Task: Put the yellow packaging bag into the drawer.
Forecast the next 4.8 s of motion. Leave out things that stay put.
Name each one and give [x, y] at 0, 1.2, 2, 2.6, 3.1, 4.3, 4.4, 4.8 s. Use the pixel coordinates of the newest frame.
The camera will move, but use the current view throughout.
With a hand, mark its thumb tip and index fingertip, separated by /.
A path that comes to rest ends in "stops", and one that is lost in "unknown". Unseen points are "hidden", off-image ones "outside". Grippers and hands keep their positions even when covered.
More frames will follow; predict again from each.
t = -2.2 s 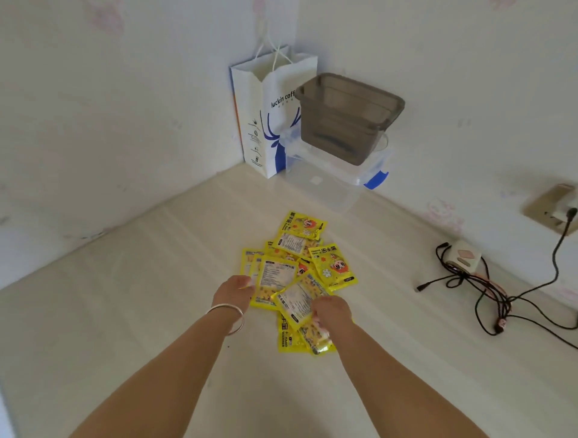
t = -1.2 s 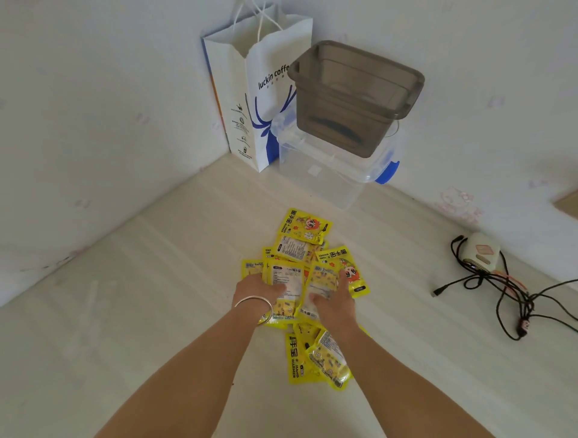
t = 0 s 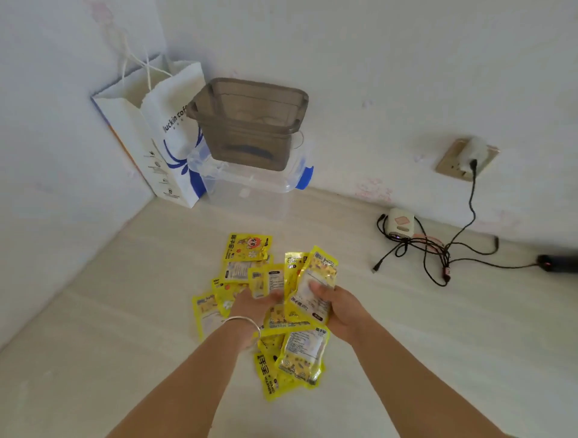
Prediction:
bunch of yellow packets: [272, 294] outside outside outside outside hidden hidden hidden
bunch of yellow packets: [312, 286] outside outside outside outside hidden hidden hidden
left hand: [288, 283]/[252, 284] outside outside outside outside [257, 372]/[248, 353] [260, 367]/[250, 352] [266, 350]/[252, 335]
right hand: [307, 286]/[301, 283] outside outside outside outside [314, 371]/[326, 345] [313, 364]/[322, 339] [306, 345]/[319, 317]

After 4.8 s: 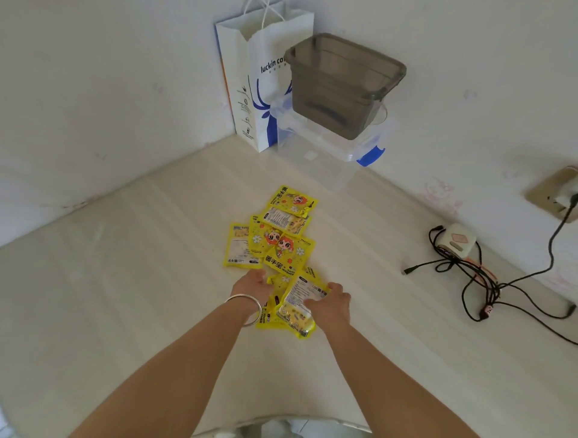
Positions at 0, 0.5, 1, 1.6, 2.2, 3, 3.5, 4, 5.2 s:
bunch of yellow packets: [301, 305] [294, 296] [266, 263] [232, 249] [245, 252] [230, 274] [296, 265] [424, 375] outside
bunch of yellow packets: [288, 252] [288, 252] [300, 252] [298, 251] [304, 272] [285, 313] [348, 298] outside outside
left hand: [270, 287]/[264, 272] [298, 281]/[280, 270] [272, 258]/[270, 255] [237, 244]/[233, 239] [249, 245]/[245, 242] [233, 267]/[228, 264] [303, 251]/[287, 248] [437, 375]/[433, 362] outside
right hand: [306, 301]/[328, 285] [296, 283]/[305, 284] [309, 252]/[303, 256] [279, 255]/[315, 246] [293, 267]/[312, 271] [277, 322]/[295, 301] [336, 294]/[336, 293] [463, 432]/[460, 426] outside

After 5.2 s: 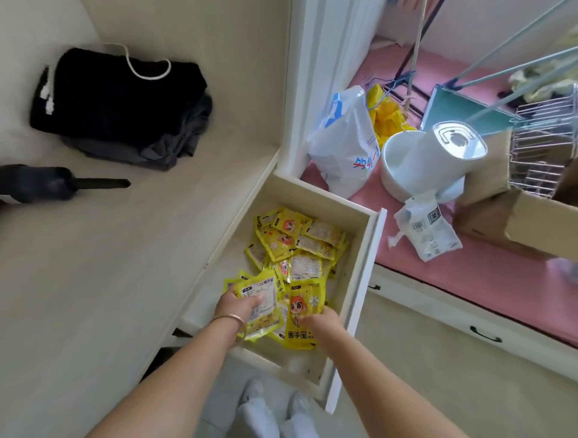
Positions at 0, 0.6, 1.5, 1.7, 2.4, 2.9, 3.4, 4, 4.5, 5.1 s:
left hand: [267, 298]/[254, 290] [265, 305]/[245, 286] [154, 387]/[159, 367] outside unknown
right hand: [298, 314]/[303, 310] [300, 323]/[310, 315] [208, 356]/[208, 331] outside outside unknown

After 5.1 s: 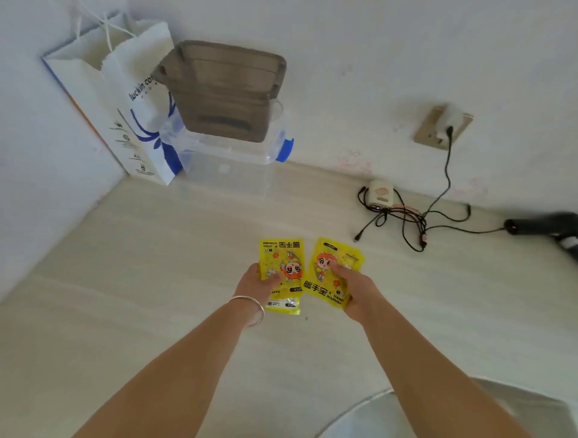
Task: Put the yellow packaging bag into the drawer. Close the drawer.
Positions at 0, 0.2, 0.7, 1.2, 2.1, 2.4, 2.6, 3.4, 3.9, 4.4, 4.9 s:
pair of yellow packets: [282, 273] [352, 300] outside outside outside outside outside outside stops
pair of yellow packets: [331, 272] [403, 318] outside outside outside outside outside outside stops
left hand: [281, 273]/[275, 272] [356, 300]/[350, 296] outside outside outside outside outside outside outside outside outside
right hand: [323, 266]/[325, 267] [395, 310]/[395, 312] outside outside outside outside outside outside outside outside outside

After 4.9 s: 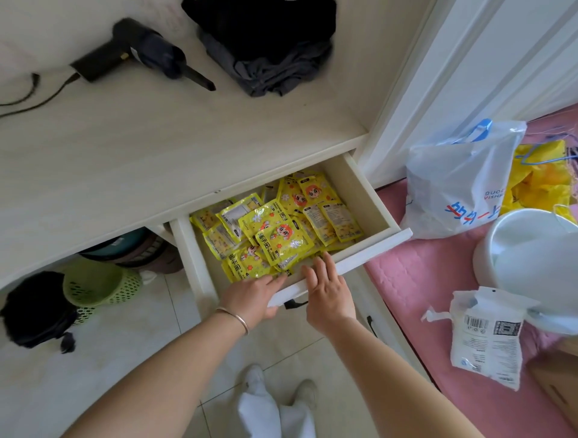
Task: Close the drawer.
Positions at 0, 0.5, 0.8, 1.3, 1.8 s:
white wooden drawer: [287, 230] [280, 210] [281, 205] [282, 195] [284, 189]
left hand: [277, 302]/[286, 267] [248, 279]/[259, 242] [245, 259]/[246, 202] [237, 237]/[230, 182] [219, 191]/[232, 175]
right hand: [311, 296]/[303, 261] [300, 236]/[323, 215] [286, 218]/[298, 223] [243, 176]/[250, 206] [244, 176]/[241, 188]

